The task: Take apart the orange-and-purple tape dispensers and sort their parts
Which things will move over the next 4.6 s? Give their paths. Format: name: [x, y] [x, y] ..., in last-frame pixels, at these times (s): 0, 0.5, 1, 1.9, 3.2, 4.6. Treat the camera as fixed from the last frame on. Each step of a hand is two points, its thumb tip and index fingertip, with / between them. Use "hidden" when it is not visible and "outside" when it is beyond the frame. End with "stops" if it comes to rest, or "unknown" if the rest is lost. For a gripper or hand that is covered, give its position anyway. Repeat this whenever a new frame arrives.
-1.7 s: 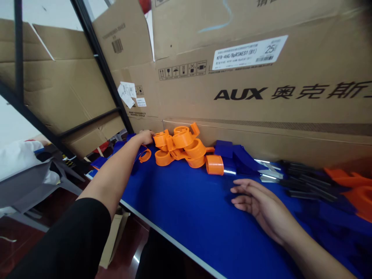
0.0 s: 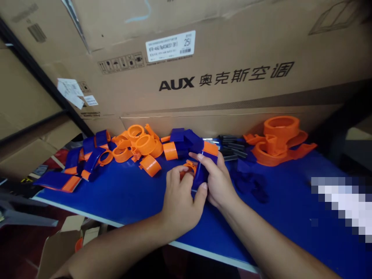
orange dispenser body: [203, 155] [194, 191] [197, 194] [197, 163] [204, 169] [202, 192]
purple dispenser cover: [201, 172] [204, 187] [208, 187] [197, 180] [212, 203] hidden
small purple side cap: hidden [186, 161] [193, 166] [188, 158] hidden [190, 164]
left hand: [203, 186]/[198, 175] [186, 168]/[183, 150] [195, 174]/[194, 155] [198, 178]/[193, 164] [209, 215]/[215, 196] [198, 172]/[196, 152]
right hand: [198, 153]/[203, 146] [193, 167]/[183, 160] [194, 155]/[187, 159] [194, 152]/[193, 157] [217, 139]/[213, 147] [197, 153]/[196, 160]

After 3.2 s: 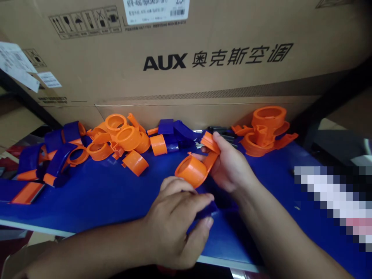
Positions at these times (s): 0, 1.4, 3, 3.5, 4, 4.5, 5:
orange dispenser body: [196, 164] [196, 191] [211, 196] [207, 199] [209, 195] [210, 190] [210, 191]
black plastic insert: hidden hidden hidden [191, 173] [179, 159] [176, 158] [178, 163]
left hand: [208, 224]/[217, 202] [192, 168]/[190, 146] [190, 173]/[191, 166] [184, 173]/[185, 173] [173, 159]/[181, 152] [167, 154]/[174, 146] [168, 167]/[174, 165]
right hand: [212, 130]/[206, 138] [190, 147]/[189, 155] [189, 150]/[187, 162] [184, 152]/[186, 163] unknown

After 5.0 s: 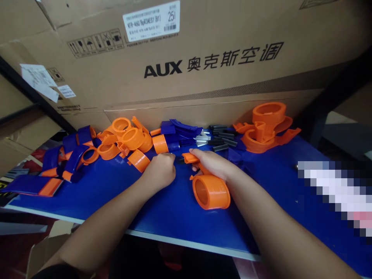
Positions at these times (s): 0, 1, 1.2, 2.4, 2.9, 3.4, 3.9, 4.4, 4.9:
orange dispenser body: [209, 186] [219, 183] [226, 173] [181, 161] [145, 122] [151, 125] [147, 134] stops
metal cutter blade: hidden [190, 168] [198, 172] hidden hidden hidden hidden hidden hidden
orange dispenser body: [89, 157] [89, 157] [89, 157] [89, 157] [89, 157] [89, 157] [89, 157] [71, 132] [194, 158]
purple dispenser cover: [74, 160] [74, 160] [74, 160] [74, 160] [74, 160] [74, 160] [75, 156] [54, 132] [177, 155]
left hand: [170, 164]/[175, 163] [179, 180]/[197, 172] [189, 189]/[204, 180] [180, 179]/[164, 149] [153, 123]/[137, 119] [162, 125]/[144, 120] [78, 161]/[62, 155] [62, 136]/[50, 131] [188, 165]/[177, 144]
right hand: [188, 150]/[189, 160] [200, 139]/[195, 148] [216, 129]/[207, 139] [207, 131]/[187, 133] [190, 141]/[180, 141] [186, 147]/[179, 146] [178, 153]/[176, 151] [179, 153]/[177, 150] [191, 144]/[187, 138]

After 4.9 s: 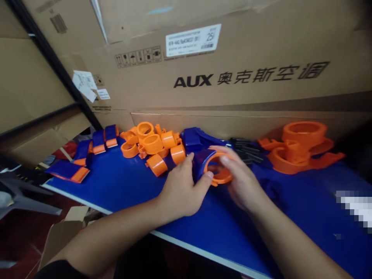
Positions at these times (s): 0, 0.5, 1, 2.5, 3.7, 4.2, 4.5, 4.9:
orange dispenser body: [218, 168] [223, 165] [225, 159] [201, 148] [227, 135] [227, 137] [240, 142] [253, 151]
purple dispenser cover: [201, 163] [208, 163] [204, 157] [178, 157] [197, 139] hidden hidden hidden
small purple side cap: hidden [211, 194] [215, 188] hidden [231, 165] [228, 165] [222, 165] [216, 174]
left hand: [212, 174]/[201, 152] [210, 172]/[211, 161] [213, 176]/[205, 153] [206, 176]/[201, 177] [196, 139]/[192, 139] [222, 177]/[229, 160] [211, 172]/[220, 157] [218, 179]/[221, 162]
right hand: [219, 154]/[213, 148] [222, 147]/[220, 150] [235, 148]/[229, 146] [208, 160]/[213, 170] [244, 148]/[224, 155] [235, 149]/[221, 156] [226, 154]/[222, 154] [217, 156]/[218, 154]

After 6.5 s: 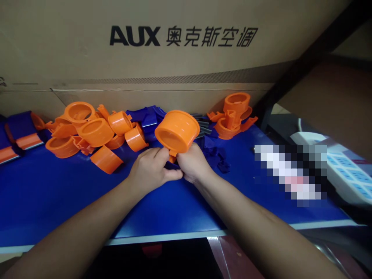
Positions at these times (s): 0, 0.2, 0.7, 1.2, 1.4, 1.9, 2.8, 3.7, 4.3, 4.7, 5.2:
orange dispenser body: [177, 134] [189, 127] [195, 123] [201, 119] [203, 118] [205, 117] [206, 117] [225, 114] [213, 121] [230, 115] [254, 106]
black plastic insert: hidden hidden [183, 161] [187, 161] [188, 160] [189, 158] [188, 158] [194, 154] [180, 158] [180, 161] [172, 154]
metal cutter blade: hidden hidden hidden hidden hidden hidden hidden hidden hidden [188, 150] [203, 145]
left hand: [177, 164]/[169, 161] [183, 167]/[170, 171] [182, 171]/[173, 167] [181, 168]/[172, 163] [178, 165]/[172, 161] [174, 162]/[168, 159] [174, 163]/[169, 157] [186, 169]/[186, 147] [182, 164]/[179, 157] [178, 167]/[182, 159] [173, 158]/[174, 153]
right hand: [171, 150]/[172, 147] [175, 143]/[176, 142] [177, 136]/[180, 138] [185, 134]/[186, 136] [187, 133]/[187, 135] [187, 133]/[189, 135] [186, 132]/[188, 133] [194, 126]/[198, 128] [184, 131]/[188, 133] [199, 123]/[202, 125] [216, 120]/[224, 120]

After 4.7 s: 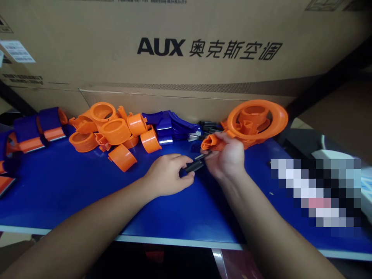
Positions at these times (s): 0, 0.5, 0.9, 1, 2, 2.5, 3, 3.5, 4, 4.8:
orange dispenser body: [250, 126] [277, 119] [253, 125] [247, 128] [242, 122] [198, 128] [132, 105] [121, 108] [118, 106] [118, 106]
black plastic insert: [192, 167] [185, 159] hidden hidden hidden hidden hidden hidden hidden hidden
metal cutter blade: [202, 157] [218, 153] [204, 157] [199, 159] [193, 138] hidden hidden hidden hidden hidden
orange-and-purple tape dispenser: [5, 184] [5, 184] [5, 184] [5, 184] [5, 184] [5, 184] [5, 184] [5, 184] [5, 184] outside
left hand: [191, 173]/[194, 165] [186, 163]/[186, 159] [198, 167]/[195, 151] [196, 167]/[198, 159] [193, 140]/[187, 136] [185, 159]/[185, 156] [125, 117]/[118, 113] [120, 104]/[111, 108] [0, 161]/outside outside
right hand: [216, 131]/[219, 134] [234, 130]/[242, 131] [217, 132]/[222, 134] [211, 133]/[215, 137] [214, 132]/[215, 131] [191, 144]/[185, 143] [189, 146]/[177, 139] [185, 149]/[175, 141] [184, 148]/[175, 140] [179, 154]/[172, 143]

